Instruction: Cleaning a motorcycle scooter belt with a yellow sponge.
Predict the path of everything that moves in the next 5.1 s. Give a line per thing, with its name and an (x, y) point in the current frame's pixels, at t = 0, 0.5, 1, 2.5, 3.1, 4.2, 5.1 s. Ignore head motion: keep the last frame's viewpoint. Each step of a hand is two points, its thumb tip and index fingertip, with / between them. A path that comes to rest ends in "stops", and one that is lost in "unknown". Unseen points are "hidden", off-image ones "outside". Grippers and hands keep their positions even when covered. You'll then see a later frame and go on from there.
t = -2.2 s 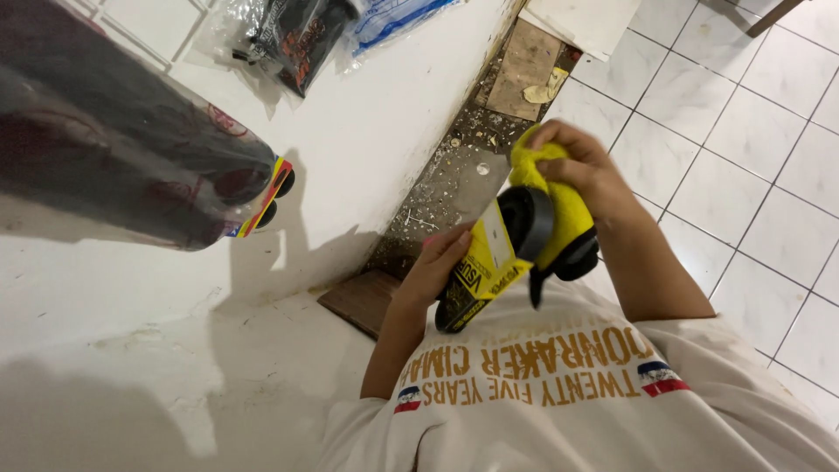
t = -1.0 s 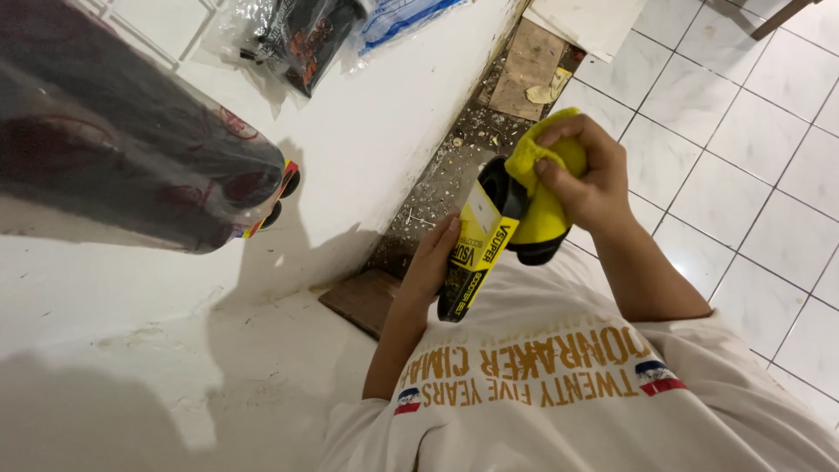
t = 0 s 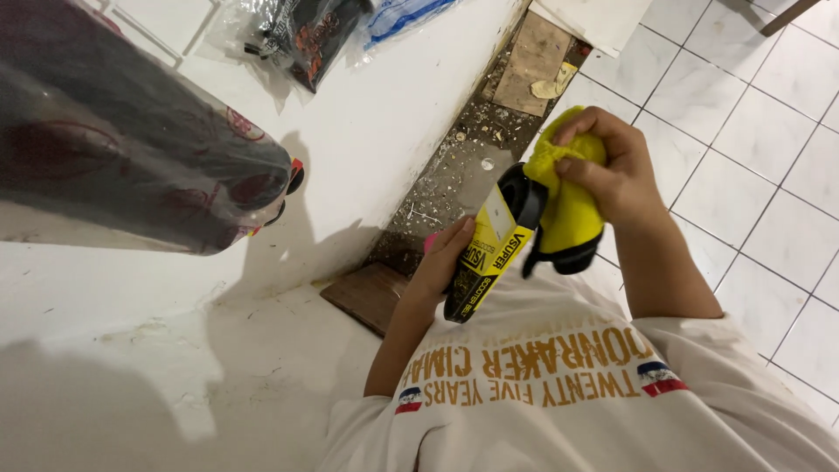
black scooter belt in yellow sleeve: (494, 243) (481, 226) (461, 229) (475, 217) (474, 218) (469, 218) (467, 221)
yellow cleaning cloth with black trim: (569, 194) (532, 207) (487, 238) (502, 228) (519, 218) (503, 247) (512, 234)
left hand: (469, 223)/(483, 218) (454, 212)/(469, 204) (438, 233)/(478, 229) (465, 239)/(473, 211) (460, 242)/(470, 214) (448, 245)/(460, 221) (439, 242)/(466, 225)
right hand: (561, 167)/(564, 146) (533, 206)/(533, 186) (476, 256)/(482, 239) (491, 227)/(513, 189) (513, 210)/(513, 185) (490, 258)/(484, 236) (496, 241)/(494, 216)

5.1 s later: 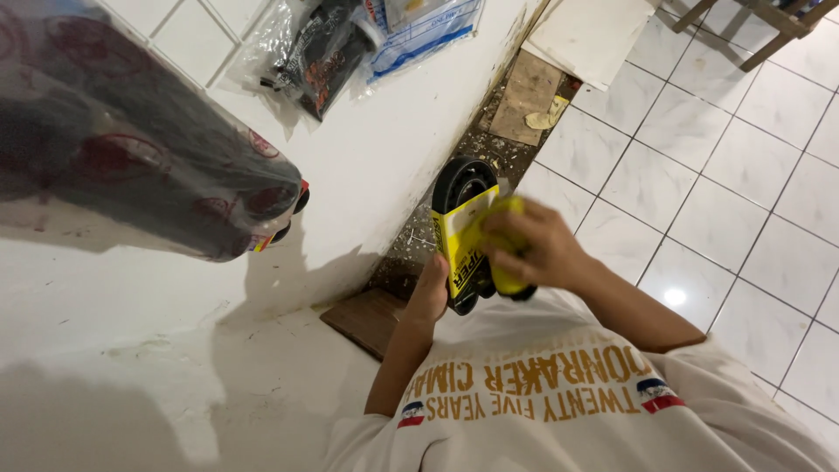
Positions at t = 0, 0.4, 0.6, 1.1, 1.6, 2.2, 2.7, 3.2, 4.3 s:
black scooter belt in yellow sleeve: (464, 236) (459, 233) (459, 236) (460, 236) (460, 232) (463, 223) (471, 218) (474, 211) (478, 209)
yellow cleaning cloth with black trim: (507, 246) (502, 259) (512, 226) (520, 238) (522, 244) (510, 275) (505, 264) (502, 264) (511, 236)
right hand: (492, 253)/(489, 229) (487, 270)/(480, 245) (498, 223)/(502, 196) (503, 236)/(506, 207) (504, 246)/(501, 217) (489, 287)/(479, 267) (488, 273)/(479, 250) (485, 277)/(476, 255) (495, 236)/(494, 214)

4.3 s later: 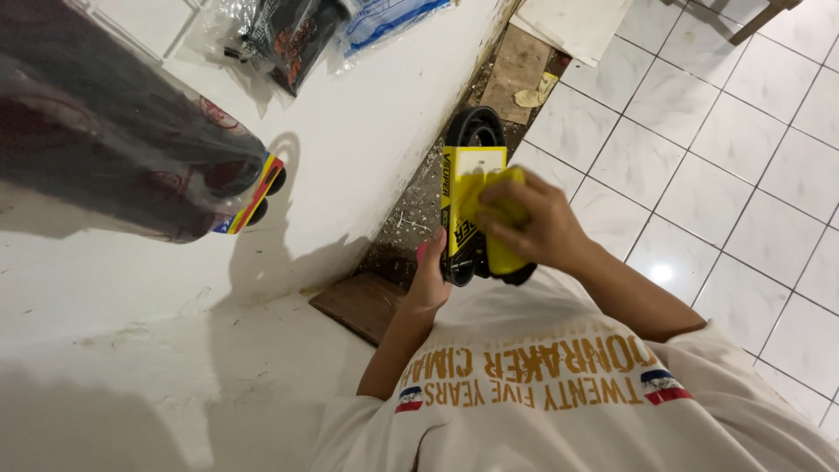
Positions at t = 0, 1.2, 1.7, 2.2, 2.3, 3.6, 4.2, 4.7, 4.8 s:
black scooter belt in yellow sleeve: (472, 197) (446, 192) (435, 189) (433, 187) (432, 191) (419, 187) stops
yellow cleaning cloth with black trim: (505, 224) (508, 222) (498, 243) (506, 258) (520, 230) (511, 236) (497, 262) (493, 260) (497, 249)
left hand: (439, 231)/(464, 228) (421, 232)/(456, 219) (415, 230)/(448, 210) (407, 230)/(439, 211) (405, 232)/(433, 205) (408, 234)/(435, 213) (409, 233)/(437, 211) (406, 230)/(442, 212) (415, 233)/(432, 212)
right hand: (489, 224)/(488, 201) (488, 213)/(493, 189) (485, 254)/(468, 230) (484, 265)/(474, 244) (491, 237)/(488, 217) (487, 233)/(482, 214) (474, 274)/(469, 256) (467, 269)/(461, 246) (476, 254)/(469, 231)

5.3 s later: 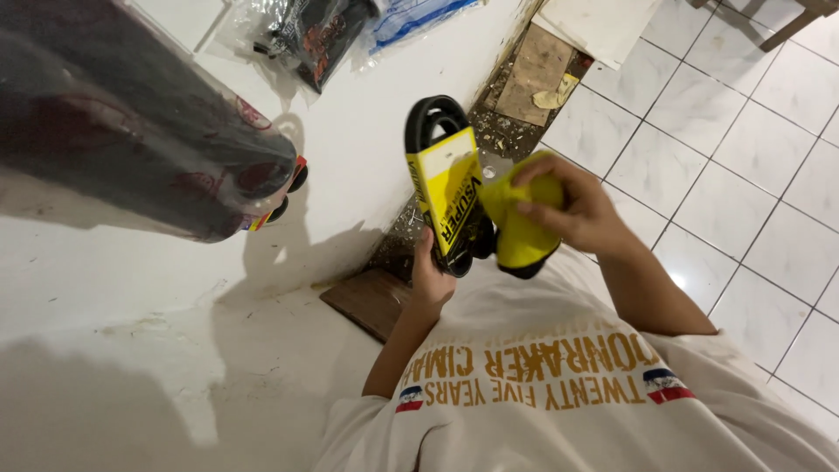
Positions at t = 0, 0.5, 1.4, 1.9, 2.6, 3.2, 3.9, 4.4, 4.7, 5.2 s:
black scooter belt in yellow sleeve: (450, 189) (455, 205) (431, 192) (467, 205) (455, 203) (447, 206) (447, 208) (465, 207) (486, 235) (484, 232)
yellow cleaning cloth with black trim: (523, 215) (507, 204) (458, 208) (481, 221) (476, 226) (490, 227) (472, 237) (481, 224) (515, 189) (511, 188)
left hand: (424, 228)/(453, 212) (450, 258)/(458, 208) (445, 237)/(457, 218) (468, 239)/(479, 227) (454, 245)/(461, 222) (472, 245)/(466, 219) (408, 236)/(458, 210) (440, 238)/(464, 218) (456, 243)/(481, 236) (452, 243)/(480, 234)
right hand: (522, 209)/(520, 186) (520, 213)/(529, 196) (487, 270)/(472, 255) (499, 242)/(493, 226) (482, 215)/(490, 199) (491, 220)/(503, 177) (476, 271)/(451, 241) (486, 262)/(462, 231) (495, 213)/(490, 179) (490, 221)/(481, 192)

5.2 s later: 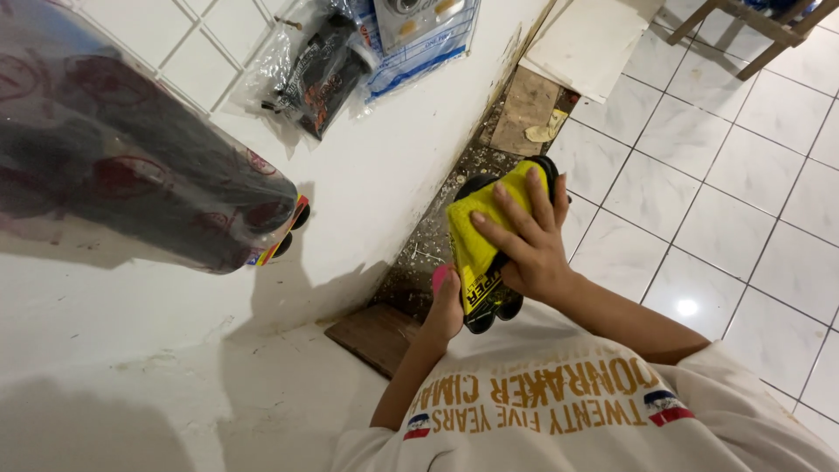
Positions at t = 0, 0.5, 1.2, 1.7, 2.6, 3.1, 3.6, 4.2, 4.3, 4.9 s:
black scooter belt in yellow sleeve: (480, 258) (478, 260) (462, 242) (463, 250) (471, 256) (476, 255) (479, 257) (483, 255) (477, 255) (470, 253)
yellow cleaning cloth with black trim: (499, 216) (498, 217) (475, 244) (474, 237) (489, 222) (504, 206) (517, 206) (518, 207) (500, 229) (493, 226)
left hand: (449, 270)/(477, 260) (448, 272)/(474, 261) (430, 267)/(459, 247) (427, 267)/(459, 248) (432, 270)/(472, 256) (439, 266)/(479, 257) (443, 270)/(479, 255) (445, 267)/(487, 257) (441, 263)/(481, 249) (435, 262)/(474, 248)
right hand: (482, 247)/(471, 221) (490, 241)/(470, 223) (478, 272)/(455, 262) (470, 262)/(450, 255) (481, 255)/(462, 238) (480, 240)/(477, 223) (493, 240)/(488, 218) (502, 231)/(493, 213) (490, 254)/(472, 239) (473, 252)/(465, 242)

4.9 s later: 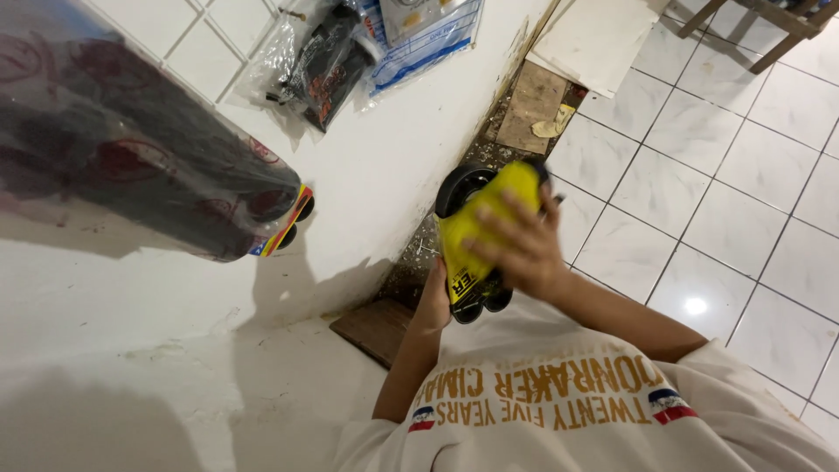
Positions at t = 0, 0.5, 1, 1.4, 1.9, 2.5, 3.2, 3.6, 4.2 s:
black scooter belt in yellow sleeve: (471, 246) (472, 248) (466, 244) (472, 246) (462, 242) (452, 232) (450, 231) (441, 227) (421, 220)
yellow cleaning cloth with black trim: (493, 219) (498, 202) (496, 197) (511, 183) (492, 210) (469, 254) (493, 226) (482, 245) (472, 250)
left hand: (435, 256)/(475, 242) (436, 264)/(467, 257) (434, 263)/(459, 253) (437, 264)/(465, 254) (431, 262)/(463, 250) (427, 257)/(448, 237) (419, 255)/(461, 235) (408, 258)/(457, 230) (403, 261)/(439, 228)
right hand: (473, 245)/(465, 235) (468, 235)/(465, 222) (473, 227)/(466, 210) (481, 208)/(479, 194) (475, 238)/(460, 222) (473, 274)/(447, 274) (498, 250)/(466, 241) (490, 268)/(459, 266) (505, 271)/(456, 263)

